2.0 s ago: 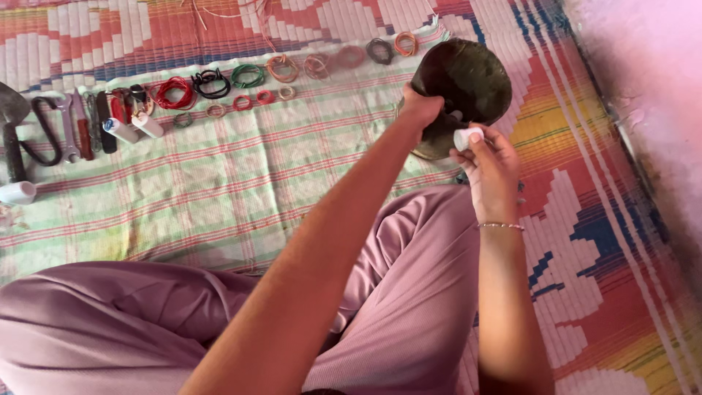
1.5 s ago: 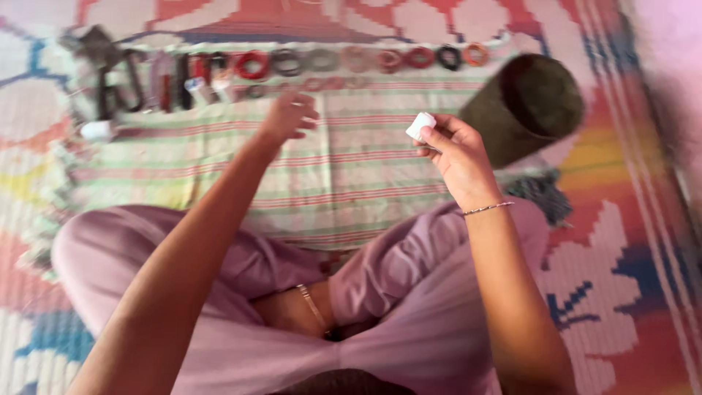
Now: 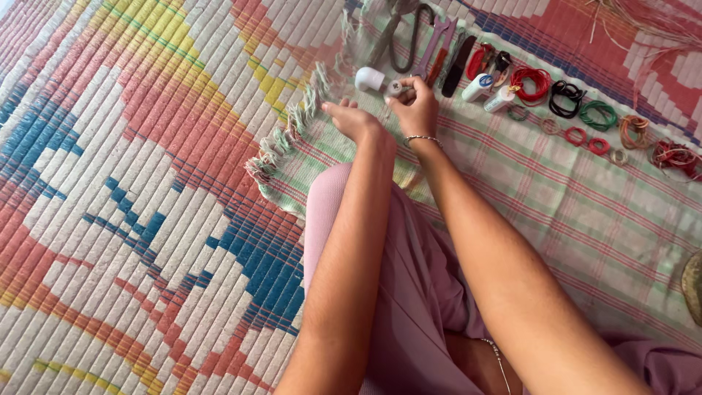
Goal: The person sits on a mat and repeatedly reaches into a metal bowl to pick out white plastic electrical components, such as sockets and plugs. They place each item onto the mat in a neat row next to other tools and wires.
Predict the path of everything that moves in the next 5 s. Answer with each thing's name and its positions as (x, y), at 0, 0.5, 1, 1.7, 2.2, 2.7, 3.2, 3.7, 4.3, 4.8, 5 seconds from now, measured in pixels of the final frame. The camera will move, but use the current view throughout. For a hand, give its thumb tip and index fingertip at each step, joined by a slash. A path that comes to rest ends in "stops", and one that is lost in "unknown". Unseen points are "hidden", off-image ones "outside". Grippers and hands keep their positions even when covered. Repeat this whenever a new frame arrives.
dark metal container: (693, 287) (693, 287) (693, 287) (693, 287) outside outside outside outside outside outside outside
left hand: (325, 109)/(348, 100) (324, 106)/(348, 97) (319, 101)/(341, 93) (456, 160)/(440, 168) outside/(689, 270) outside outside outside outside outside outside
right hand: (387, 100)/(397, 88) (383, 99)/(396, 86) (394, 107)/(407, 82) (601, 238)/(646, 205) outside outside outside outside (699, 271)/(699, 267) outside outside

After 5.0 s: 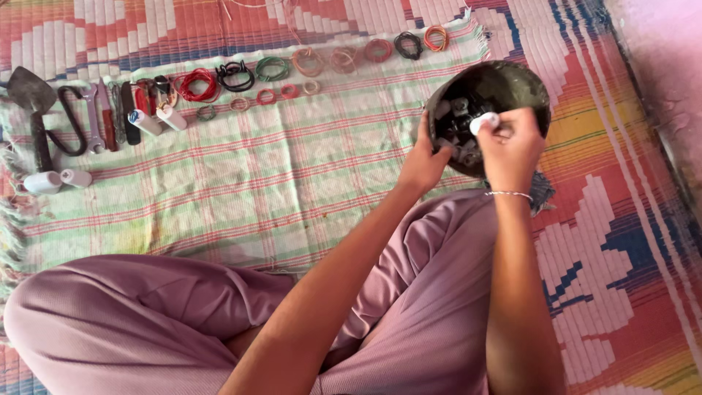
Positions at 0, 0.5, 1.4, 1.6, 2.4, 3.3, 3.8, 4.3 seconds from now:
dark metal container: (487, 117) (486, 102) (490, 123) (490, 123) (490, 123) (490, 123) (490, 123) (495, 96)
white plastic socket cap: (484, 123) (516, 124) (222, 167) (151, 178) (126, 169) (107, 170) stops
left hand: (448, 149)/(418, 108) (466, 110)/(433, 95) (34, 161)/(53, 159) outside/(1, 201) (39, 231)/(62, 201) (1, 219)/(37, 194) (228, 101)/(240, 112) (483, 96)/(433, 96)
right hand: (484, 119)/(497, 120) (541, 116)/(520, 111) (261, 142)/(260, 143) (199, 153)/(201, 155) (157, 167)/(157, 155) (167, 170)/(162, 149) (332, 126)/(332, 123) (517, 158)/(519, 130)

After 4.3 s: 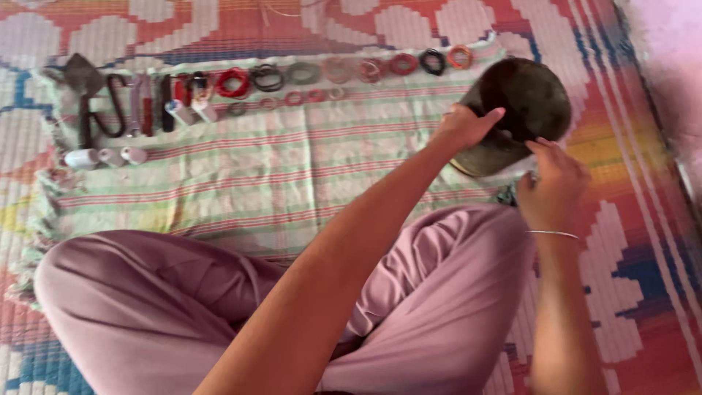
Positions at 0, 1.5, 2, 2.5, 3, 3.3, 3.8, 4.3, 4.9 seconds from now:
dark metal container: (512, 114) (500, 134) (498, 136) (504, 128) (497, 120) (492, 118) (531, 131) stops
white plastic socket cap: hidden hidden hidden (497, 130) (504, 102) (507, 99) (358, 124) (190, 143) (175, 145)
left hand: (499, 112)/(451, 110) (461, 162)/(437, 120) (462, 164)/(438, 124) (467, 156)/(441, 120) (485, 118)/(456, 117) (487, 113)/(464, 136) (202, 119)/(177, 106) (131, 163)/(136, 161) (138, 159)/(145, 157)
right hand: (528, 173)/(532, 145) (507, 129)/(516, 113) (507, 128)/(519, 111) (481, 131)/(500, 129) (493, 98)/(513, 104) (503, 92)/(515, 92) (368, 121)/(373, 112) (216, 146)/(218, 132) (204, 149)/(204, 135)

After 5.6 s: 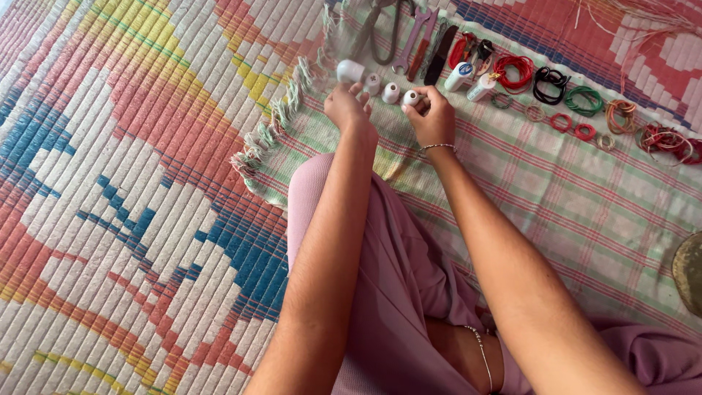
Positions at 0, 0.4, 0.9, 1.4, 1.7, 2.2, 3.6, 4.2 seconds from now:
dark metal container: (689, 273) (689, 273) (689, 273) (689, 273) (689, 273) outside outside outside
white plastic socket cap: (410, 100) (410, 99) (416, 114) stops
left hand: (344, 83)/(347, 83) (345, 84)/(348, 83) (340, 77)/(334, 75) (485, 115)/(477, 53) (625, 175)/(631, 109) outside (678, 305)/outside (682, 298)/(700, 237)
right hand: (403, 107)/(411, 94) (403, 107)/(411, 95) (411, 119)/(425, 93) (502, 207)/(519, 186) (697, 284)/outside outside outside (699, 306)/outside

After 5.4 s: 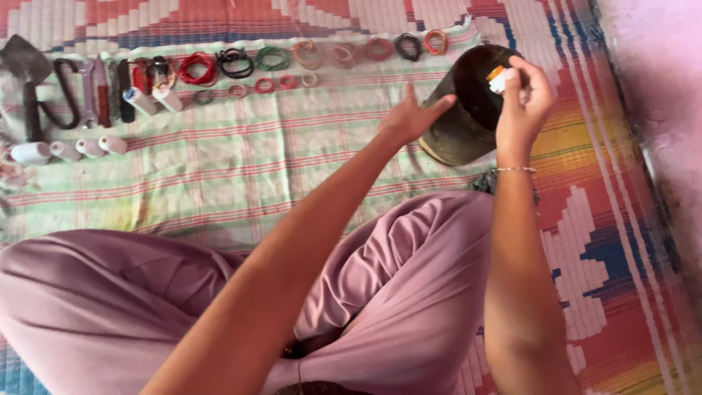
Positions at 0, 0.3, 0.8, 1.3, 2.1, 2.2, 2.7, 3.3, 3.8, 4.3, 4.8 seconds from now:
dark metal container: (472, 104) (472, 104) (472, 104) (472, 104) (472, 104) (472, 104) (472, 104) (472, 104) (472, 104) (472, 104) (490, 95)
white bulb socket with brass ring: (500, 79) (407, 91) (187, 152) (157, 138) (150, 138) (149, 138) (149, 137) (150, 136) (141, 139) stops
left hand: (449, 99)/(402, 82) (313, 118)/(305, 122) (18, 148)/(47, 147) (45, 168)/(73, 155) (40, 164)/(72, 149) (39, 163)/(72, 149) (42, 162)/(75, 150) (44, 162)/(76, 148) (24, 154)/(62, 149) (247, 112)/(231, 114) (475, 94)/(434, 78)
right hand: (512, 64)/(513, 54) (429, 72)/(421, 64) (226, 142)/(220, 125) (197, 143)/(193, 128) (192, 142)/(185, 125) (191, 143)/(184, 125) (189, 145)/(184, 125) (188, 141)/(187, 125) (191, 139)/(187, 117) (373, 127)/(375, 121) (474, 155)/(492, 121)

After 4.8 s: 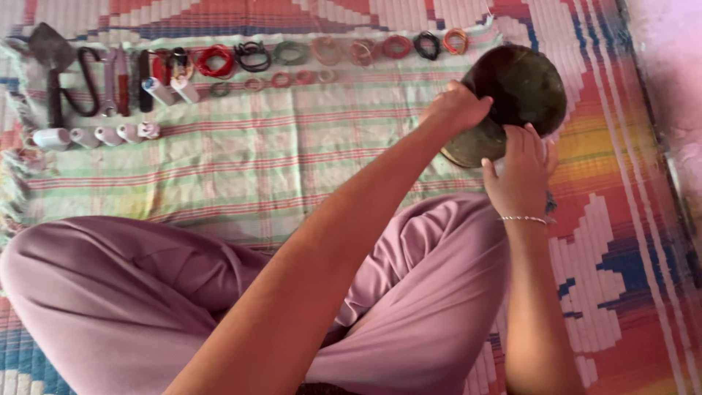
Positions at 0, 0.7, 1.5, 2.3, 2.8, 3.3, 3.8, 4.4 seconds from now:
dark metal container: (505, 103) (502, 126) (500, 133) (500, 111) (505, 128) stops
white bulb socket with brass ring: hidden hidden hidden (517, 109) (430, 115) (280, 141) (224, 129) (224, 128)
left hand: (489, 101)/(448, 85) (463, 148)/(447, 102) (453, 158)/(440, 102) (489, 104)/(467, 88) (379, 102)/(370, 93) (98, 130)/(86, 122) (100, 152)/(118, 141) (104, 145)/(126, 131)
right hand: (487, 163)/(507, 128) (478, 206)/(491, 167) (479, 112)/(486, 106) (520, 117)/(532, 102) (436, 115)/(433, 105) (282, 151)/(283, 138) (227, 138)/(226, 123) (227, 140)/(226, 124)

